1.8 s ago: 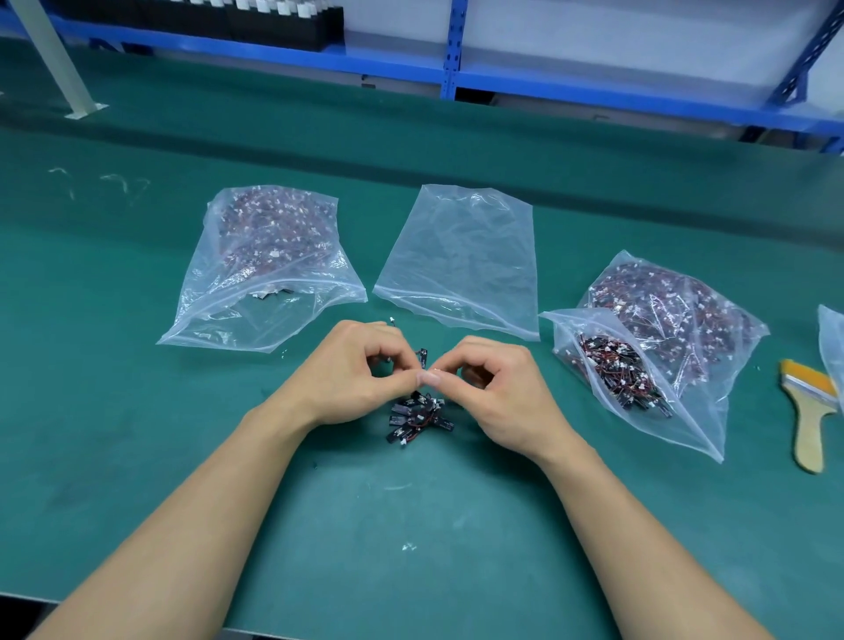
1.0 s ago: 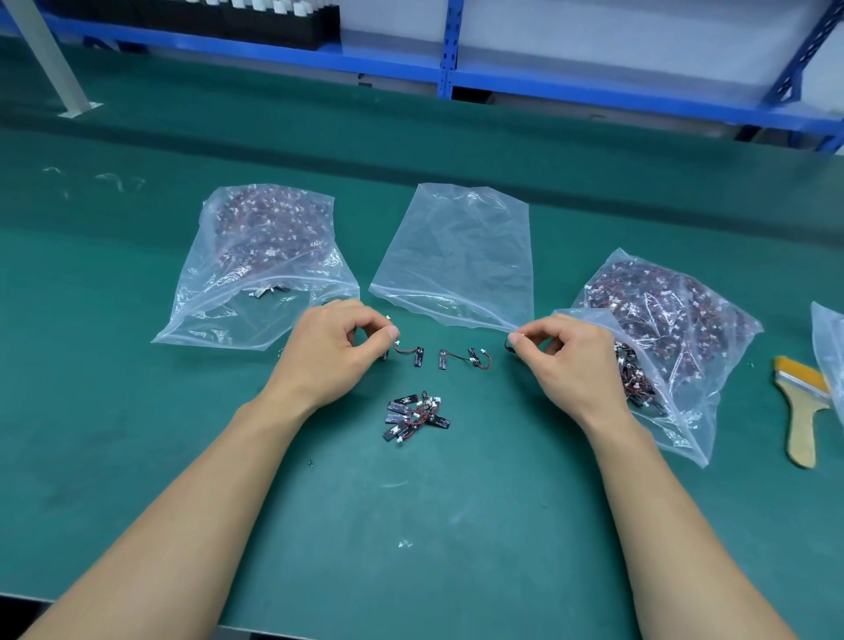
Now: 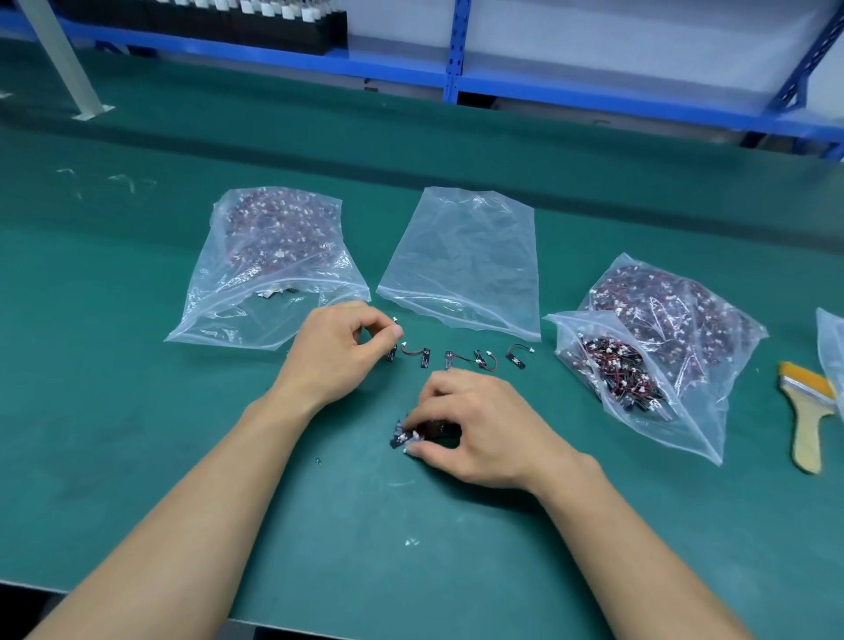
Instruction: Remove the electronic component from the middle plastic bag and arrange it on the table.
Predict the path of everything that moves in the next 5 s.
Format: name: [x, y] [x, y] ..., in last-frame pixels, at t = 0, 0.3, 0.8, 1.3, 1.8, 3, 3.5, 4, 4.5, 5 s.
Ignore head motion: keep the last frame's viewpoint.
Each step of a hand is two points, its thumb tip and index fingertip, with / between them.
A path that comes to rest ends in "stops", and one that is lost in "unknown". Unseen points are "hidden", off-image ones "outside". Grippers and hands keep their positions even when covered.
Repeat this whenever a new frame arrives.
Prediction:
small wired circuit board: hidden hidden hidden [422, 384] [375, 370] [386, 332] [363, 316] [402, 346] [383, 379] [380, 389]
small wired circuit board: hidden hidden hidden hidden hidden [439, 380] [484, 349] [455, 364] [461, 368] [436, 384]
left hand: [396, 330]/[397, 342] [396, 330]/[396, 341] [412, 337]/[409, 351] [419, 373]/[415, 386] [366, 355]/[359, 366] [372, 320]/[375, 340] [346, 307]/[350, 324] [390, 341]/[390, 353] [377, 383]/[366, 386] [399, 408]/[399, 394]
right hand: [403, 445]/[403, 430] [404, 464]/[413, 466] [413, 421]/[428, 426] [429, 387]/[437, 398] [429, 408]/[441, 422] [436, 387]/[462, 413] [497, 355]/[495, 385] [466, 372]/[469, 391] [465, 369]/[468, 398] [443, 380]/[472, 412]

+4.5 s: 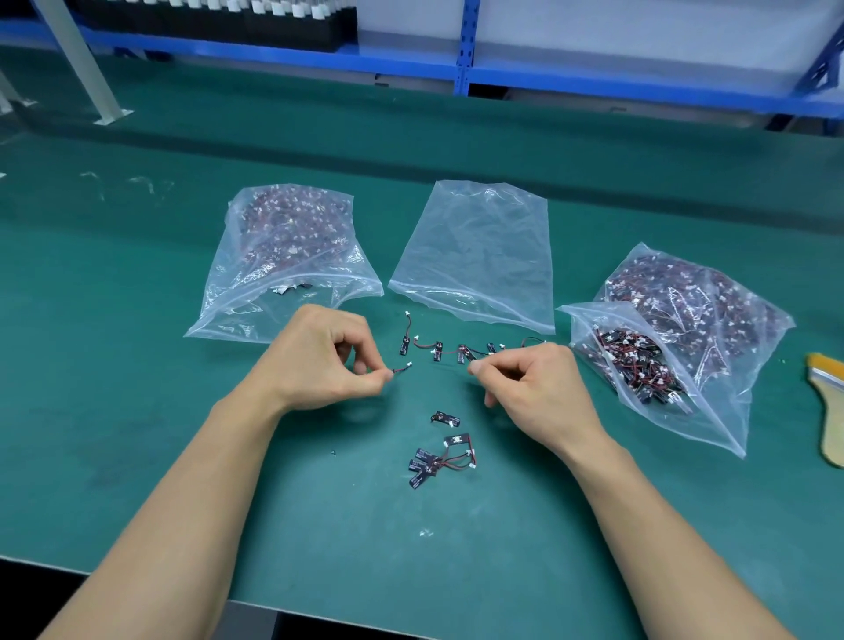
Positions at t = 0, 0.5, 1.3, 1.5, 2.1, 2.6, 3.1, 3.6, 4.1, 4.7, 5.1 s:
small wired circuit board: [394, 372] [391, 382] [386, 397] stops
small wired circuit board: [472, 362] [448, 378] [445, 385] stops
small wired circuit board: [446, 418] [446, 418] [446, 418] [446, 418] [478, 408] [479, 394] [483, 393] stops
small wired circuit board: hidden hidden hidden hidden hidden hidden [424, 456] [533, 394] [525, 398] stops
left hand: [388, 376]/[378, 380] [410, 401]/[411, 387] [399, 402]/[395, 392] [399, 387]/[394, 382] [401, 369]/[394, 377] [398, 360]/[391, 371] stops
right hand: [476, 362]/[480, 391] [455, 373]/[484, 405] [443, 389]/[442, 375] [444, 408]/[427, 401] [471, 392]/[476, 398] [481, 384]/[468, 382] [431, 440]/[436, 442] [523, 360]/[517, 359] [503, 375]/[496, 366] [459, 446]/[444, 443] [475, 446]/[442, 443]

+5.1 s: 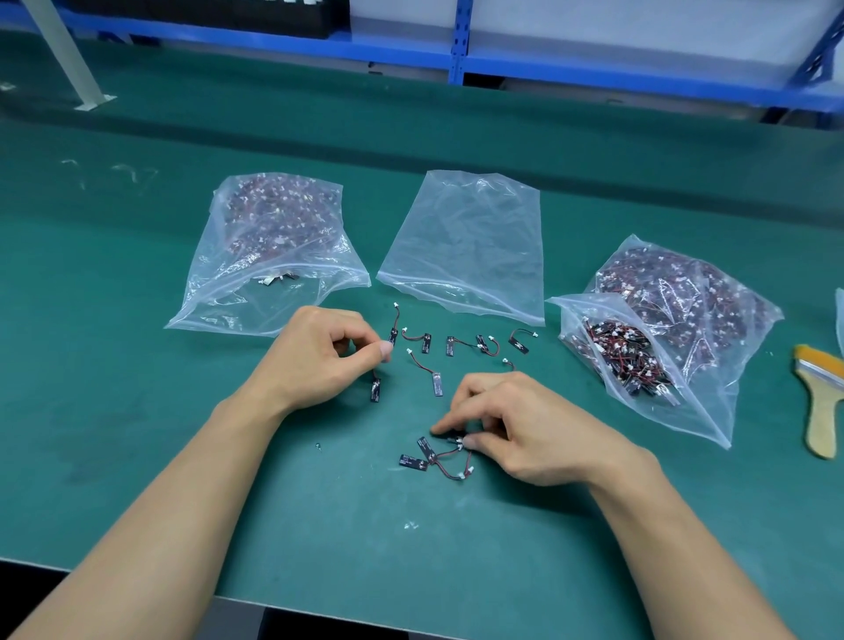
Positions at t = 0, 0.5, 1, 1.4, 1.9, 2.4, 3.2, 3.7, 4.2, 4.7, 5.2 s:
small wired circuit board: [455, 437] [474, 426] [534, 382] stops
small wired circuit board: [426, 449] [426, 449] [426, 449] [426, 449] [425, 450] [446, 359] [469, 255] [466, 271] stops
small wired circuit board: [413, 463] [413, 463] [413, 463] [413, 463] [410, 462] [416, 464] [463, 261] [460, 274] stops
left hand: [387, 348]/[384, 363] [388, 349]/[381, 363] [385, 344]/[382, 360] [387, 341]/[384, 359] [387, 342]/[384, 359] [388, 343]/[386, 361] [385, 337]/[384, 356] [379, 315]/[378, 350] stops
right hand: [463, 438]/[430, 436] [473, 429]/[475, 427] [529, 376]/[523, 376] [535, 366]/[525, 357] [407, 474]/[415, 441] [422, 461]/[391, 435] [474, 254]/[467, 230] [539, 309]/[538, 298] [525, 342]/[523, 335] [524, 346]/[522, 349] [525, 342]/[523, 346]

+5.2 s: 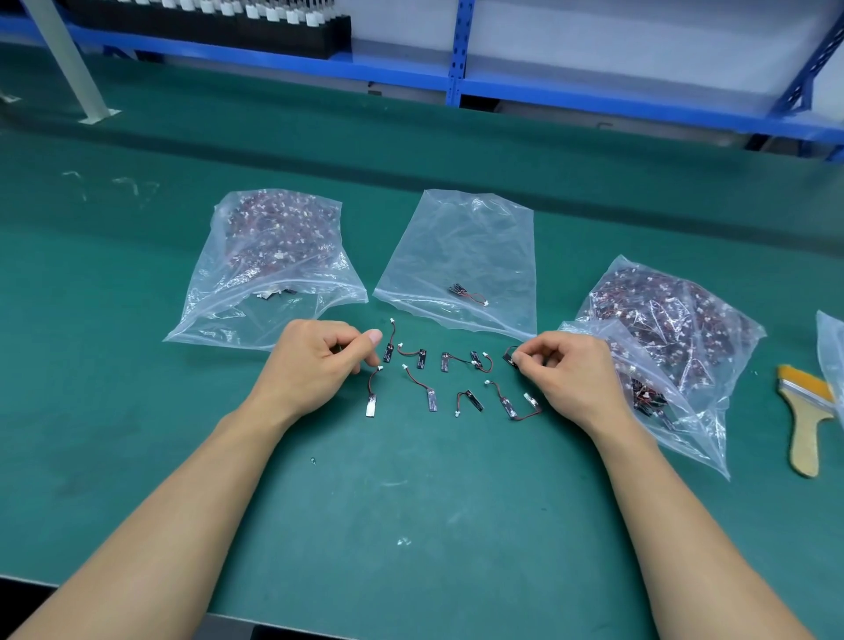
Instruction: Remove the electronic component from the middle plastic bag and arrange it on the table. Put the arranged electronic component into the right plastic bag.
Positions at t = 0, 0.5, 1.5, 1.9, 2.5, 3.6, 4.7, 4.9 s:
left hand: [376, 332]/[373, 365] [376, 333]/[374, 366] [377, 333]/[374, 366] [377, 335]/[375, 366] [376, 333]/[375, 366] [375, 330]/[377, 354] [508, 387]/[522, 367] [505, 397]/[498, 340]
right hand: [518, 359]/[516, 363] [512, 352]/[515, 357] [509, 356]/[513, 359] [514, 349]/[518, 355] [528, 331]/[526, 344] [522, 326]/[524, 355] [544, 316]/[525, 354] [534, 330]/[526, 359]

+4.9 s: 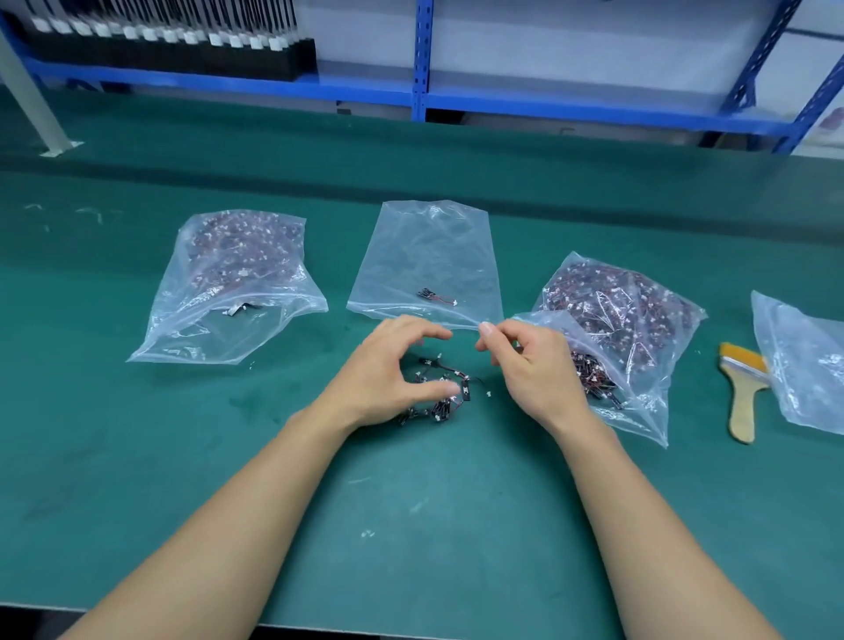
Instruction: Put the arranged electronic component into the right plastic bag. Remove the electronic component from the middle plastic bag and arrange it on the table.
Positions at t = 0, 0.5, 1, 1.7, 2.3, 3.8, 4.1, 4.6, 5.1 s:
clear zip bag full of components: [616, 335] [611, 323] [604, 328] [610, 331] [605, 338] [599, 339] [601, 340] stops
left hand: [459, 390]/[453, 337] [482, 399]/[462, 382] [469, 379]/[439, 378] [593, 341]/[602, 349] [561, 368]/[583, 331] [571, 408]/[556, 415] [590, 411]/[566, 413] [591, 407]/[577, 390] [502, 396]/[496, 392]
right hand: [483, 325]/[480, 354] [557, 341]/[568, 309] [585, 337]/[580, 339] [581, 319]/[574, 320] [575, 327]/[572, 327] [563, 340]/[561, 342] [565, 341]/[561, 344] [554, 345]/[557, 347] [473, 278]/[466, 280]

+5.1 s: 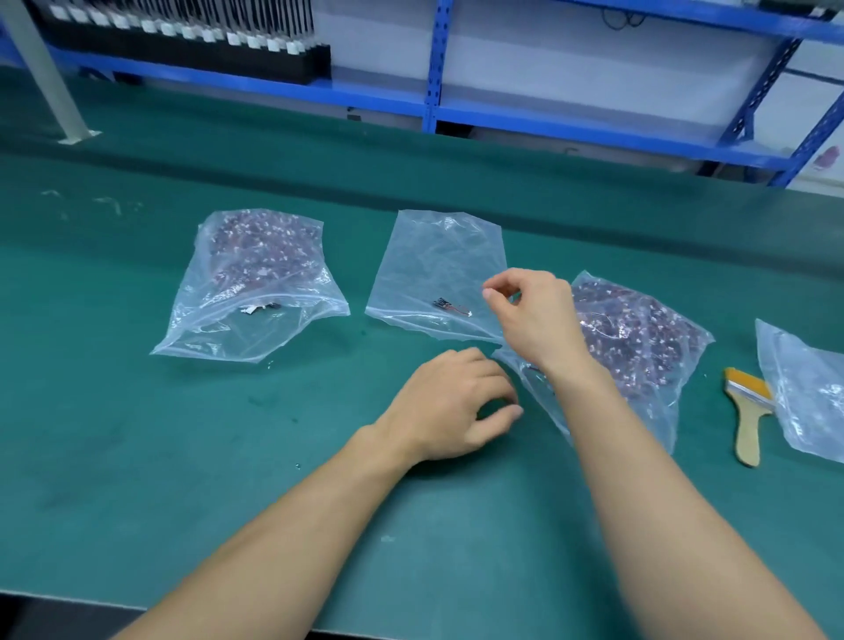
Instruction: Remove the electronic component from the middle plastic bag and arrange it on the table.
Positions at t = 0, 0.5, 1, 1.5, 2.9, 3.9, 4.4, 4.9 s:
clear zip bag full of components: [255, 284] [255, 284] [255, 284] [255, 284] [255, 284] [400, 223] [434, 263] [411, 266]
small wired circuit board: [446, 303] [435, 321] [423, 339] [438, 336] [412, 395] stops
small wired circuit board: [440, 306] [429, 319] [416, 333] [381, 329] [376, 380] stops
left hand: [516, 406]/[508, 402] [417, 337]/[418, 348] [415, 338]/[418, 324] [370, 334]/[370, 335] [352, 240]/[350, 238] [372, 176]/[393, 189] [426, 334]/[428, 265] [388, 315]/[373, 333]
right hand: [490, 289]/[482, 292] [444, 297]/[440, 304] [424, 331]/[420, 332] [443, 327]/[442, 333] [415, 362]/[422, 381] [423, 347]/[439, 328] [434, 343]/[447, 332] [449, 337]/[446, 340]

